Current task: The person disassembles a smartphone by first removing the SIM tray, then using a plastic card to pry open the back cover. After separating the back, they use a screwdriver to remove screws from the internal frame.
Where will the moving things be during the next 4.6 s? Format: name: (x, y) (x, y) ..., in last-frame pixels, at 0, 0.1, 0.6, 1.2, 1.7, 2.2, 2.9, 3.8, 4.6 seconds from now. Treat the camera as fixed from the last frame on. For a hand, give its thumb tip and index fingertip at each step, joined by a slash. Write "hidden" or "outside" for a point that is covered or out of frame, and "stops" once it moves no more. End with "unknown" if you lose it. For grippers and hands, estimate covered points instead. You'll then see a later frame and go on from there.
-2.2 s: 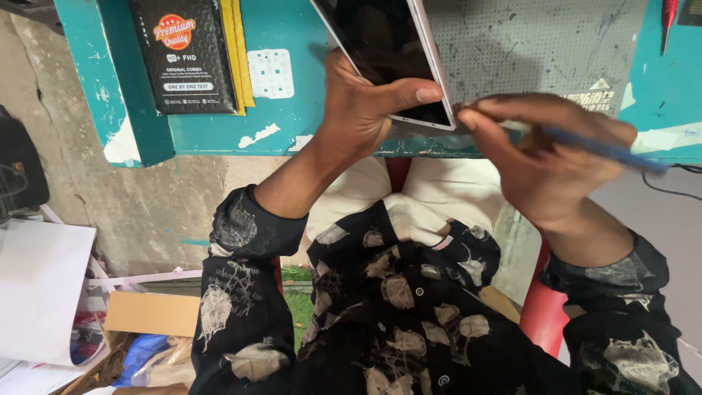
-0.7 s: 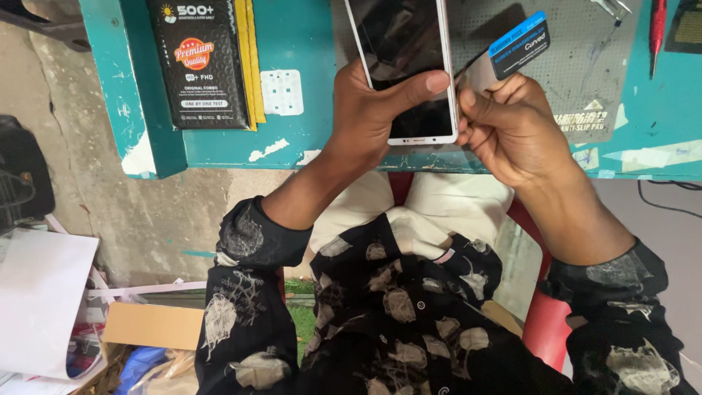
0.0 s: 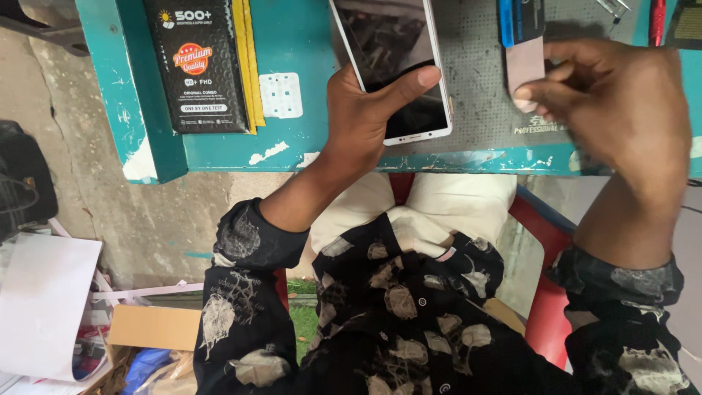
white smartphone: (393, 55) (393, 55) (400, 58) (411, 58) (405, 60) (402, 60) (360, 54) (341, 39) (368, 54)
blue-handled metal pry card: (524, 42) (534, 33) (554, 31) stops
SIM tray: (451, 106) (452, 106) (460, 107) (460, 101) (467, 99) (473, 94) (415, 50) stops
left hand: (429, 81)/(430, 64) (431, 80)/(431, 65) (436, 82)/(438, 69) (448, 88)/(444, 87) (438, 84)/(439, 78) (437, 77)/(436, 70) (411, 83)/(412, 55) (363, 56)/(360, 23) (413, 99)/(418, 82)
right hand: (532, 87)/(542, 59) (546, 77)/(563, 51) (473, 108)/(465, 103) (463, 108)/(465, 102) (477, 111)/(479, 104) (494, 86)/(494, 96) (485, 73)/(479, 48) (460, 122)/(469, 72) (464, 123)/(470, 74)

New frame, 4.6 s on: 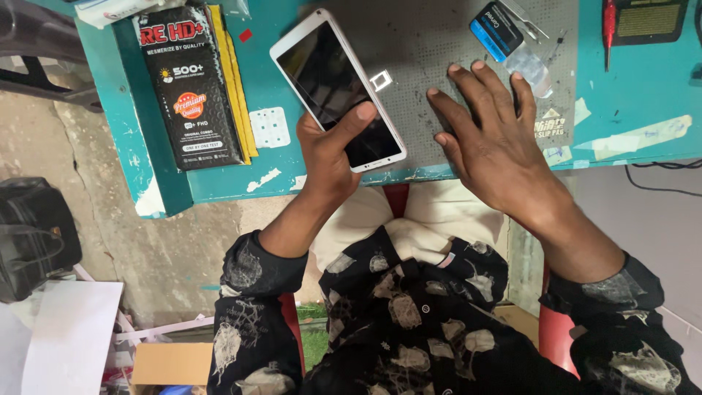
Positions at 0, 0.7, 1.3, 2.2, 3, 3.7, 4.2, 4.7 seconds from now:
white smartphone: (337, 90) (340, 98) (336, 98) (311, 99) (353, 97) (381, 112) (376, 119) (377, 111)
blue-handled metal pry card: (511, 49) (560, 41) (556, 29) (553, 43) stops
left hand: (384, 123)/(381, 109) (375, 115)/(368, 94) (367, 116)/(362, 97) (369, 131)/(344, 111) (373, 116)/(374, 105) (392, 124)/(357, 69) (390, 121)/(355, 68) (389, 133)/(370, 92)
right hand: (438, 140)/(436, 96) (530, 107)/(535, 68) (498, 77)/(494, 69) (389, 38)/(387, 29) (405, 22)/(394, 22) (430, 128)/(438, 105) (429, 140)/(441, 122) (431, 159)/(447, 135)

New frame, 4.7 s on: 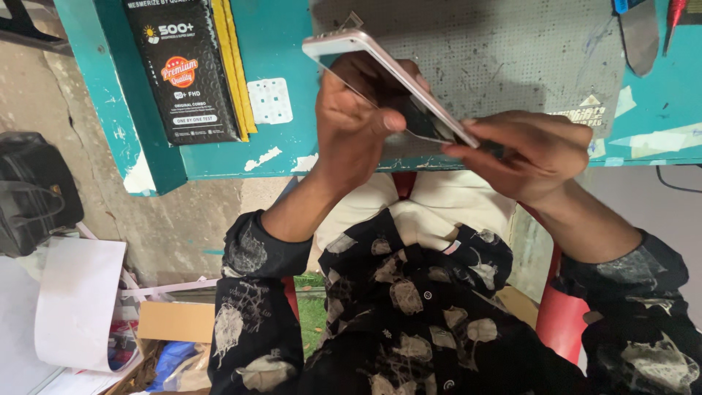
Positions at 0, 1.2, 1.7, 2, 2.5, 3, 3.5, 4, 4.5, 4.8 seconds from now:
white smartphone: (389, 90) (382, 83) (389, 85) (390, 86) (393, 83) (396, 76) (397, 77) (399, 75) stops
left hand: (402, 119)/(382, 67) (397, 93)/(376, 49) (408, 92)/(390, 46) (412, 94)/(395, 52) (413, 86)/(397, 50) (416, 78)/(401, 47) (416, 76)/(403, 51) (416, 79)/(399, 55) (424, 77)/(403, 51) (426, 75)/(407, 51)
right hand: (448, 148)/(470, 121) (449, 135)/(453, 125) (456, 138)/(458, 130) (453, 134)/(458, 133) (455, 128)/(458, 130) (454, 120)/(456, 118) (455, 118)/(457, 116) (455, 115)/(458, 115) (456, 108)/(458, 110) (461, 106)/(460, 107)

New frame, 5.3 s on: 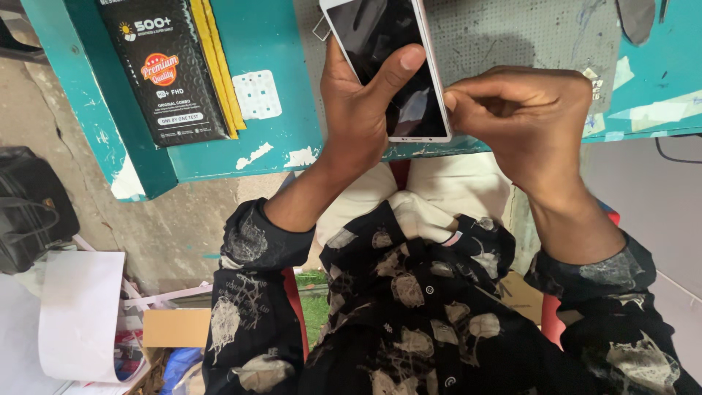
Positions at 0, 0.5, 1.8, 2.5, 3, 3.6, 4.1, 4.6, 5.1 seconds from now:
white smartphone: (392, 66) (396, 67) (398, 68) (411, 77) (410, 82) (419, 100) (419, 149) (420, 163) (429, 169)
left hand: (412, 59)/(394, 30) (423, 66)/(402, 43) (431, 71)/(414, 43) (442, 80)/(425, 42) (441, 87)/(423, 48) (452, 129)/(429, 84) (446, 177)/(406, 136) (441, 186)/(410, 149) (429, 185)/(398, 159)
right hand: (450, 92)/(450, 95) (448, 79)/(451, 74) (443, 48)/outside (462, 53)/outside (457, 29)/outside (502, 80)/(507, 60) (494, 164)/(503, 146) (494, 179)/(497, 159) (510, 207)/(496, 168)

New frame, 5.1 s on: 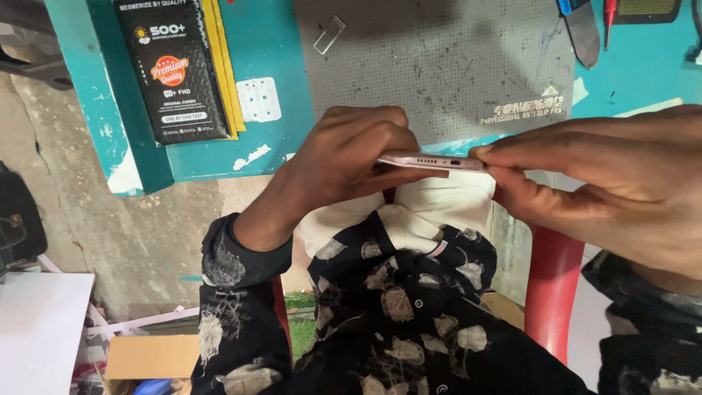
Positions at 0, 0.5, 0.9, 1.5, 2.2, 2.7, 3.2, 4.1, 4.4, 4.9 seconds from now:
white smartphone: (430, 162) (425, 148) (419, 147) (435, 134) (471, 121) (474, 127) (473, 126) (414, 134) stops
left hand: (429, 179)/(402, 155) (431, 170)/(404, 146) (434, 166)/(405, 142) (437, 151)/(423, 125) (429, 122)/(437, 109) (432, 121)/(434, 115) (436, 123)/(442, 110) (404, 139)/(384, 127) stops
right hand: (500, 191)/(488, 157) (493, 174)/(483, 143) (476, 157)/(476, 135) (487, 130)/(489, 115) (490, 112)/(492, 101) (488, 117)/(492, 110) (498, 131)/(504, 119) (488, 147)/(497, 140) (477, 137)/(486, 132) (482, 138)/(481, 126)

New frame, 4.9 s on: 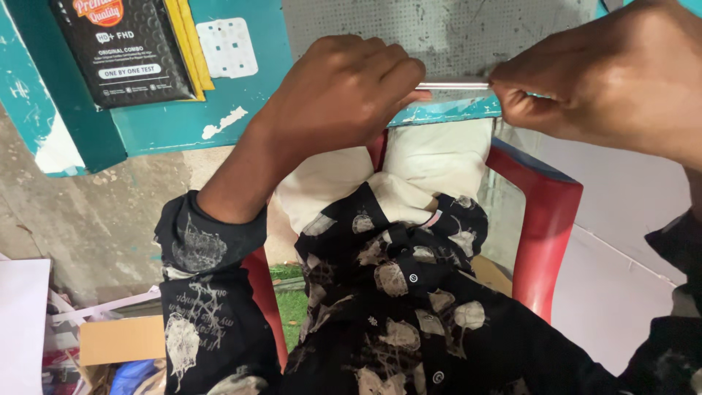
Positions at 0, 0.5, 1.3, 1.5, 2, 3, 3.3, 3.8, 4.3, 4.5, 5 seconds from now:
white smartphone: (428, 86) (427, 85) (420, 88) (407, 86) (373, 80) (373, 76) (373, 73) (362, 68) (462, 58) (471, 60) (514, 74)
left hand: (420, 99)/(396, 83) (418, 98)/(396, 80) (411, 88)/(392, 83) (414, 88)/(397, 80) (394, 95)/(389, 64) (382, 83)/(385, 63) (377, 78)/(383, 59) (387, 90)/(382, 54) (458, 68)/(482, 22) (451, 68)/(486, 28) (482, 85)/(523, 36)
right hand: (508, 96)/(509, 81) (501, 94)/(503, 81) (442, 88)/(455, 82) (432, 86)/(445, 83) (423, 84)/(423, 76) (400, 79)/(416, 82) (397, 86)/(410, 84) (417, 85)/(424, 67) (487, 40)/(503, 20) (500, 45)/(515, 26) (523, 70)/(537, 50)

